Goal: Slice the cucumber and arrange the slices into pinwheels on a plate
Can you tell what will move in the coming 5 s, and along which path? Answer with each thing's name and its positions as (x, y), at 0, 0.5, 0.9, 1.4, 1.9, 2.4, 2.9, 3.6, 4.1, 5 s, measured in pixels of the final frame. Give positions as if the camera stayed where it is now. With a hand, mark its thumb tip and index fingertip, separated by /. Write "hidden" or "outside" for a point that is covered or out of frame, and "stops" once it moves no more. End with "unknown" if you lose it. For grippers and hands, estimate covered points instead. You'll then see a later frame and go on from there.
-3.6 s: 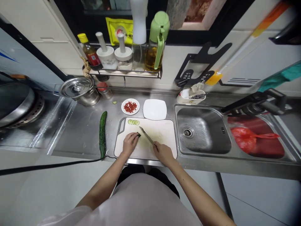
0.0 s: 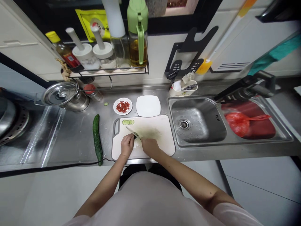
kitchen knife with black handle: (137, 136) (137, 135) (136, 135) (136, 134) (135, 134) (145, 133) (151, 138) (158, 141) stops
thin cucumber slice: hidden hidden hidden hidden hidden (145, 132) (149, 133) (150, 135) (138, 124) (135, 122)
left hand: (133, 137)/(135, 135) (132, 137)/(134, 135) (132, 136)/(134, 134) (131, 136)/(133, 134) (131, 136)/(133, 134) (131, 136)/(133, 133) (133, 133)/(134, 128) (150, 136)/(150, 136) (138, 124)/(137, 124) (133, 121)/(132, 121)
right hand: (145, 143)/(143, 143) (145, 142)/(143, 142) (144, 141)/(143, 141) (144, 140)/(142, 139) (141, 139)/(140, 138) (153, 138)/(152, 137) (161, 140)/(158, 134) (164, 144)/(161, 138) (167, 145)/(164, 138) (166, 144)/(165, 137)

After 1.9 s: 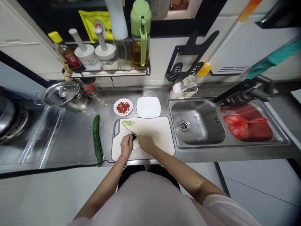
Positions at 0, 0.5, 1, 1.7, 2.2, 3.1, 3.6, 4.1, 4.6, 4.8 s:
kitchen knife with black handle: (135, 135) (145, 135) (151, 139) (158, 143) (158, 142) (158, 141) (158, 140) (156, 137) (148, 141) (144, 141)
thin cucumber slice: hidden (145, 133) (149, 134) (150, 136) (138, 125) (135, 123) stops
left hand: (131, 137)/(133, 135) (131, 137)/(133, 134) (133, 134)/(134, 130) (150, 137)/(150, 137) (138, 125)/(137, 126) (133, 122)/(132, 122) (125, 127)/(125, 125) (135, 139)/(134, 134) (136, 140)/(137, 137) (136, 140)/(137, 137)
right hand: (141, 140)/(140, 140) (153, 139)/(152, 139) (161, 142)/(158, 135) (164, 146)/(161, 140) (167, 146)/(164, 140) (166, 146)/(165, 139) (166, 145)/(165, 139) (164, 143)/(162, 140) (152, 146)/(153, 146) (149, 147)/(149, 146)

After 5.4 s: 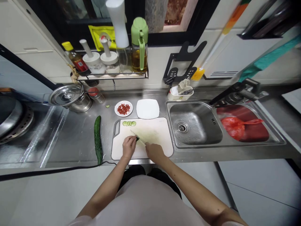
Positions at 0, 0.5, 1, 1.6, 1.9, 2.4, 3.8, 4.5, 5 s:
kitchen knife with black handle: (142, 140) (140, 139) (140, 139) (138, 137) (137, 137) (137, 137) (138, 136) (151, 137) (157, 142)
left hand: (135, 139)/(137, 137) (135, 139)/(137, 137) (135, 139)/(137, 137) (133, 138)/(135, 137) (135, 139)/(135, 136) (134, 138)/(134, 135) (134, 138)/(134, 134) (133, 131)/(133, 127) (150, 135)/(151, 135)
right hand: (147, 147)/(147, 147) (148, 146)/(146, 147) (147, 146)/(146, 146) (145, 144)/(143, 144) (144, 143)/(143, 143) (143, 142)/(142, 142) (142, 139)/(143, 140) (161, 139)/(158, 134) (163, 143)/(160, 137)

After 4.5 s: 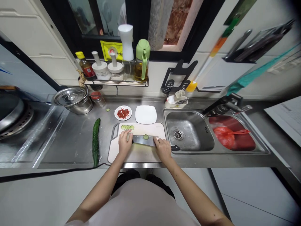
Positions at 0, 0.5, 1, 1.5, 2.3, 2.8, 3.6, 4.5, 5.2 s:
kitchen knife with black handle: (148, 141) (153, 146) (153, 146) (154, 145) (153, 145) (151, 140) (144, 143) (138, 144) (137, 142)
thin cucumber slice: (146, 137) (148, 142) (144, 136) (135, 128) stops
left hand: (131, 134)/(132, 130) (147, 139)/(148, 139) (143, 135)/(144, 136) (133, 126)/(134, 127) (129, 125)/(130, 125) (128, 139)/(129, 138) (131, 141)/(133, 139) stops
right hand: (158, 143)/(155, 138) (159, 147)/(156, 141) (160, 148)/(158, 142) (162, 150)/(160, 143) (161, 149)/(159, 143) (157, 145)/(156, 143) (147, 147)/(147, 146) (144, 148)/(144, 149) (142, 148)/(142, 148)

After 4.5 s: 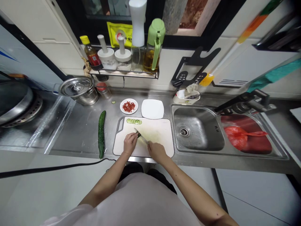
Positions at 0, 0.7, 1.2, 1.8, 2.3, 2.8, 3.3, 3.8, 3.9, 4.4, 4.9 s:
kitchen knife with black handle: (144, 139) (143, 138) (141, 137) (140, 136) (139, 135) (146, 135) (152, 139) (154, 139) stops
thin cucumber slice: hidden hidden hidden hidden hidden (145, 131) (149, 132) (148, 129) (147, 127) (142, 123) (143, 123)
left hand: (137, 136)/(138, 134) (136, 137)/(139, 134) (136, 137)/(138, 135) (136, 136)/(138, 134) (136, 136)/(138, 134) (132, 134)/(133, 132) (147, 131)/(146, 129) (147, 127)/(146, 127) (146, 126)/(145, 125) (139, 122)/(140, 119) (141, 121)/(141, 119)
right hand: (149, 145)/(149, 145) (148, 143)/(147, 143) (146, 142)/(146, 141) (145, 140)/(144, 140) (143, 138)/(142, 139) (151, 142)/(151, 134) (156, 143)/(154, 134) (157, 145)/(157, 136) (158, 146)/(158, 137) (161, 147)/(161, 139) (161, 147)/(162, 138)

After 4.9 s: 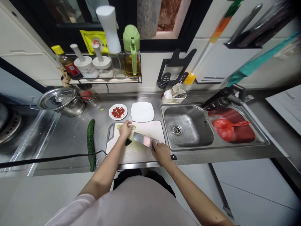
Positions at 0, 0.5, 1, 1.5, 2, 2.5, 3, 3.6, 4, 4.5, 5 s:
kitchen knife with black handle: (147, 141) (148, 142) (148, 141) (135, 144) (135, 144) (132, 143) (132, 143) (132, 141) (130, 140) (130, 140) (136, 140)
left hand: (131, 126)/(131, 124) (130, 125)/(130, 125) (122, 130)/(124, 129) (128, 142)/(129, 140) (128, 143)/(129, 140) (127, 143)/(129, 140) (128, 143)/(129, 140) (127, 142)/(129, 140) (127, 142)/(129, 140) (127, 142)/(128, 140) (121, 140)/(121, 137)
right hand: (153, 149)/(153, 141) (153, 150)/(153, 141) (151, 147)/(152, 146) (141, 149)/(141, 147) (140, 150)/(141, 150) (138, 147)/(138, 147) (137, 146)/(137, 146) (137, 146)/(137, 146) (136, 144)/(136, 144) (134, 143)/(135, 143) (141, 146)/(142, 141)

